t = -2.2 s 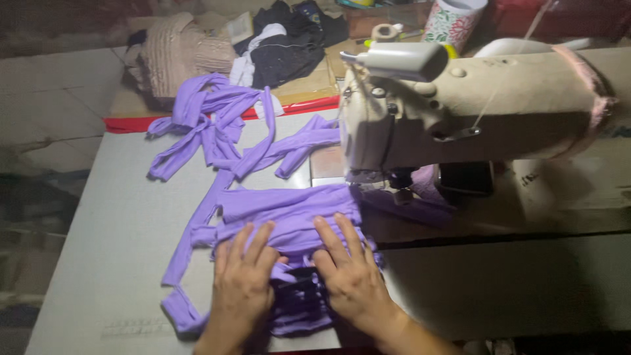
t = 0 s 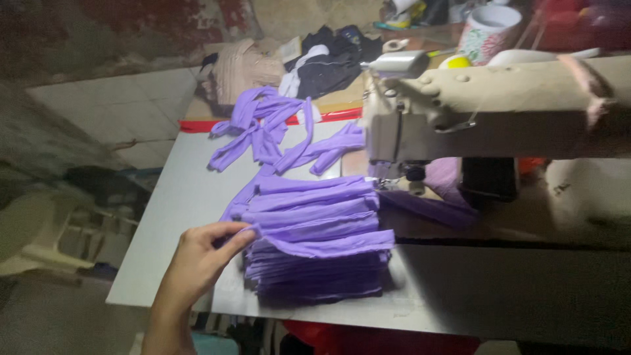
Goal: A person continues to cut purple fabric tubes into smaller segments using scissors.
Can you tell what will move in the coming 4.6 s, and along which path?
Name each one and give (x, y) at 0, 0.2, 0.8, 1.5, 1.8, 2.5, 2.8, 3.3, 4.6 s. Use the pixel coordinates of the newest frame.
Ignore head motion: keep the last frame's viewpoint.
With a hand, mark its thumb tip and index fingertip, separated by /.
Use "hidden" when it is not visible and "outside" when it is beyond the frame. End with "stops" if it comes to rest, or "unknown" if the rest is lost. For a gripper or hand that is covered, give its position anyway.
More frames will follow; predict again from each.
black thread snips: hidden hidden hidden (269, 273) (255, 257) (405, 247) (339, 254) (248, 263) (250, 273)
long purple fabric tube: (258, 232) (260, 223) (240, 199) (224, 223) (221, 223) (220, 244) (230, 216) (213, 228) (222, 242)
left hand: (254, 235)/(253, 228) (258, 224)/(258, 221) (242, 200)/(245, 204) (227, 222)/(231, 222) (222, 225)/(228, 226) (208, 253)/(226, 237) (230, 229)/(234, 234) (219, 232)/(202, 254) (228, 249)/(228, 244)

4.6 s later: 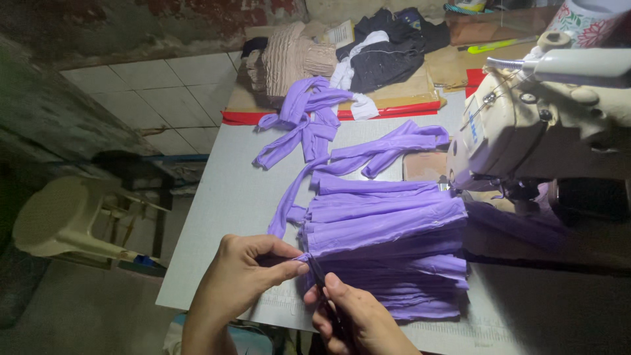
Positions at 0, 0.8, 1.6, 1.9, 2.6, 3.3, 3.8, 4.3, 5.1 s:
black thread snips: (326, 294) hidden (334, 285) (364, 273) (467, 250) (494, 261) (493, 238) (433, 270) (334, 279)
long purple fabric tube: (296, 258) (281, 283) (294, 246) (301, 276) (315, 232) (300, 261) (297, 224) (297, 235) (299, 249)
stack of purple fabric segments: (386, 247) (386, 247) (386, 247) (386, 247) (381, 247) (380, 236) stops
left hand: (305, 268)/(303, 262) (278, 290)/(284, 284) (302, 251)/(306, 247) (309, 281)/(313, 273) (329, 254)/(331, 258) (314, 268)/(303, 279) (308, 228)/(307, 238) (310, 237)/(300, 252) (311, 254)/(310, 265)
right hand: (330, 272)/(305, 301) (505, 306)/(491, 288) (337, 264)/(311, 289) (342, 279)/(328, 270) (449, 258)/(452, 232) (462, 255)/(466, 258) (466, 230)/(475, 214) (422, 277)/(426, 246) (337, 268)/(323, 299)

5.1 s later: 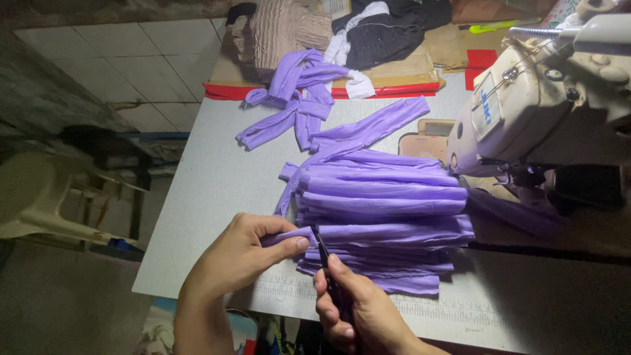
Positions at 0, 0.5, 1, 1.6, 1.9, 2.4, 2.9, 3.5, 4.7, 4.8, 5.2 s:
black thread snips: (329, 268) (452, 282) (474, 260) (497, 236) (509, 266) (335, 311) (333, 301) (335, 294) (437, 296) (378, 305) (335, 296)
long purple fabric tube: (294, 237) (339, 263) (306, 239) (296, 226) (303, 259) (301, 261) (296, 268) (298, 269) (297, 247) (298, 248) (294, 255)
left hand: (307, 242)/(305, 254) (337, 277)/(314, 285) (295, 229)/(289, 244) (300, 234)/(303, 234) (302, 258)/(302, 257) (301, 261)/(298, 268) (301, 269)/(300, 276) (299, 271)/(298, 277) (305, 252)/(310, 255) (306, 253)/(305, 263) (304, 260)/(301, 271)
right hand: (333, 257)/(318, 289) (416, 266)/(415, 272) (504, 240)/(492, 213) (466, 223)/(485, 197) (481, 258)/(468, 242) (342, 291)/(313, 320) (335, 276)/(314, 300) (336, 274)/(318, 301) (442, 290)/(404, 300) (401, 289)/(351, 319) (339, 276)/(313, 303)

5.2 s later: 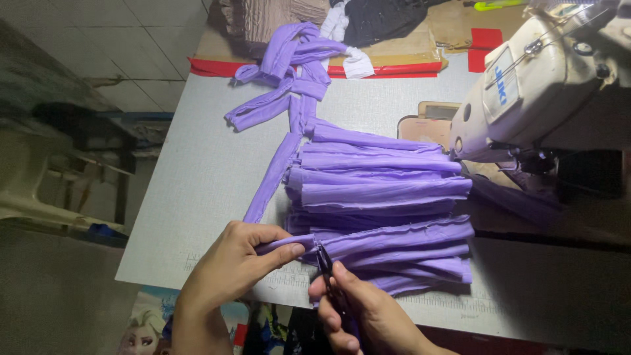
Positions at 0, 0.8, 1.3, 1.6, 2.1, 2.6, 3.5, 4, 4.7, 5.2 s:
black thread snips: (333, 286) (580, 280) (361, 294) (331, 292) (341, 279) (550, 267) (318, 284) (315, 283) (600, 286) (384, 299)
long purple fabric tube: (291, 244) (286, 260) (293, 239) (290, 245) (290, 251) (294, 257) (287, 252) (288, 257) (284, 271) (292, 239)
left hand: (302, 249)/(299, 260) (288, 270)/(297, 266) (303, 244)/(289, 265) (301, 249)/(295, 265) (300, 263)/(301, 272) (292, 272)/(290, 278) (286, 266)/(286, 260) (287, 270)/(287, 266) (284, 292)/(286, 281) (300, 252)/(295, 250)
right hand: (338, 265)/(311, 293) (534, 269)/(527, 255) (376, 272)/(345, 308) (336, 271)/(312, 304) (344, 268)/(327, 292) (507, 252)/(502, 243) (325, 269)/(296, 299) (319, 263)/(297, 297) (551, 253)/(546, 274) (399, 278)/(361, 291)

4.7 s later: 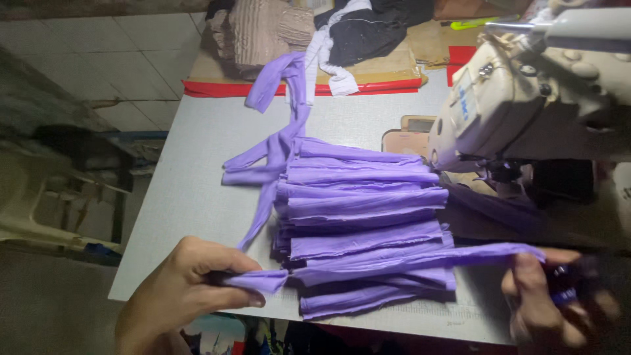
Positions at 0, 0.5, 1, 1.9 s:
black thread snips: (562, 283) (367, 306) (320, 292) (461, 299)
long purple fabric tube: (266, 281) (275, 251) (272, 262) (274, 276)
left hand: (266, 301)/(268, 290) (284, 263)/(279, 261) (275, 260)/(272, 264) (258, 289)/(267, 274)
right hand: (518, 254)/(515, 275) (380, 284)/(345, 299) (328, 279)/(304, 308) (426, 282)/(424, 277)

